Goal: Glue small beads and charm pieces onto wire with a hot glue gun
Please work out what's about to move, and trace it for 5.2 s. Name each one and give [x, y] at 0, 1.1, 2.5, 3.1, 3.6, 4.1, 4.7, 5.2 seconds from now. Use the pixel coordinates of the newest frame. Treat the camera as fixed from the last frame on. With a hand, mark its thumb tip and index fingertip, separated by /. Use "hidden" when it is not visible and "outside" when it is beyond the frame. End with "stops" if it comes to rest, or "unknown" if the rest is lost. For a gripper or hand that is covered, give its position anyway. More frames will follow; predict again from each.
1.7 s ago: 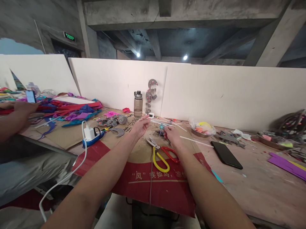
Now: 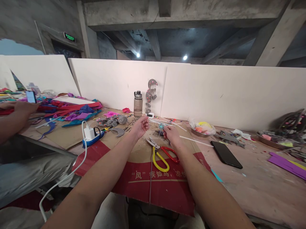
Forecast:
teal bead charm on a gray wire: [161, 127] [161, 128] [161, 128] [161, 128] [160, 128] [159, 128] [157, 125] [154, 121]
left hand: [147, 116]/[147, 118] [150, 122]/[149, 115] [150, 120]/[148, 116] [147, 117]/[146, 119] [147, 119]/[146, 119] [156, 124]/[157, 126] [157, 126]/[157, 127] [155, 121]/[153, 124]
right hand: [164, 128]/[163, 131] [164, 128]/[163, 131] [163, 128]/[163, 131] [163, 128]/[163, 132] [163, 128]/[162, 131] [163, 129]/[162, 132] [159, 125]/[159, 127] [164, 137]/[168, 137]

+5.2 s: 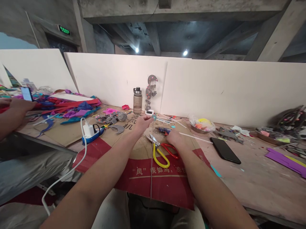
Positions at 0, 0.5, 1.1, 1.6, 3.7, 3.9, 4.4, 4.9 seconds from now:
teal bead charm on a gray wire: [154, 118] [150, 116] [148, 115] [149, 115] [152, 116] [154, 118] [158, 121] [160, 121]
blue hot glue gun: [165, 131] [172, 116] [162, 115] [162, 115] [166, 130] [162, 131] stops
left hand: [156, 118]/[153, 121] [153, 117]/[149, 118] [151, 116]/[146, 119] [151, 116]/[147, 119] [154, 118]/[151, 119] [155, 120]/[153, 120] [160, 123]/[157, 122] [162, 121]/[158, 122]
right hand: [164, 134]/[168, 134] [169, 123]/[171, 119] [162, 123]/[163, 116] [163, 123]/[164, 117] [168, 130]/[170, 131] [164, 122]/[166, 124] [161, 123]/[162, 124] [164, 121]/[163, 124]

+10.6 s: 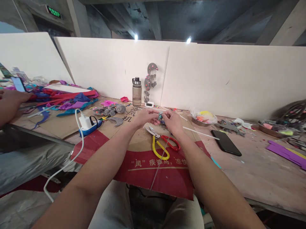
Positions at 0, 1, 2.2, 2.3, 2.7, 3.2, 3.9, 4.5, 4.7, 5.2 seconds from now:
teal bead charm on a gray wire: [160, 117] [151, 107] [147, 107] [147, 107] [146, 106] [147, 106] [145, 105] [150, 106] [155, 109] [160, 113]
blue hot glue gun: [163, 123] hidden [160, 107] [160, 107] [160, 107] [160, 107] [160, 107] [163, 124] [160, 124] [160, 124]
left hand: [161, 117]/[161, 117] [152, 106]/[150, 109] [147, 106]/[145, 108] [148, 106]/[145, 108] [147, 105]/[145, 107] [147, 105]/[144, 108] [146, 104]/[144, 107] [151, 107]/[149, 108] [154, 111]/[153, 110] [161, 115]/[160, 114]

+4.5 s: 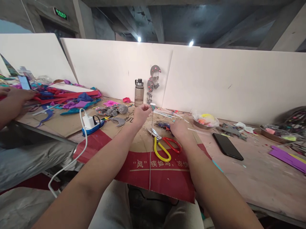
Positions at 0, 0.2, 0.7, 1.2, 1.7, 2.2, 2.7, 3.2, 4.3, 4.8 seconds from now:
teal bead charm on a gray wire: [153, 107] [158, 111] [162, 115] stops
left hand: [154, 109]/[152, 109] [157, 112]/[156, 111] [164, 116]/[163, 116] [167, 118]/[163, 118] [163, 115]/[159, 116] [164, 115]/[161, 116] [165, 115]/[162, 116] [161, 115]/[160, 117] [160, 118]/[159, 117] [163, 118]/[161, 118]
right hand: [169, 123]/[171, 124] [162, 115]/[165, 115] [167, 115]/[166, 116] [167, 115]/[166, 116] [165, 116]/[165, 119] [166, 115]/[166, 115] [166, 114]/[165, 117] [164, 116]/[165, 118] [164, 117]/[163, 116] [165, 117]/[166, 120]

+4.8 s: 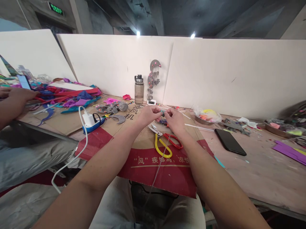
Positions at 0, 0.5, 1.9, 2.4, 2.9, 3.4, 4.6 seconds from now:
teal bead charm on a gray wire: [163, 113] [161, 112] [149, 100] [149, 100] [148, 100] [146, 99] [162, 110]
blue hot glue gun: [163, 122] [163, 122] [167, 101] [163, 103] [163, 103] [167, 103] [163, 122]
left hand: [163, 114]/[161, 114] [162, 113]/[160, 114] [150, 99]/[147, 103] [150, 100]/[148, 104] [150, 99]/[147, 103] [147, 97]/[145, 102] [162, 111]/[162, 110]
right hand: [166, 113]/[166, 116] [166, 112]/[166, 115] [166, 112]/[167, 103] [163, 113]/[164, 106] [164, 112]/[164, 105] [165, 113]/[167, 107] [167, 110]/[166, 111]

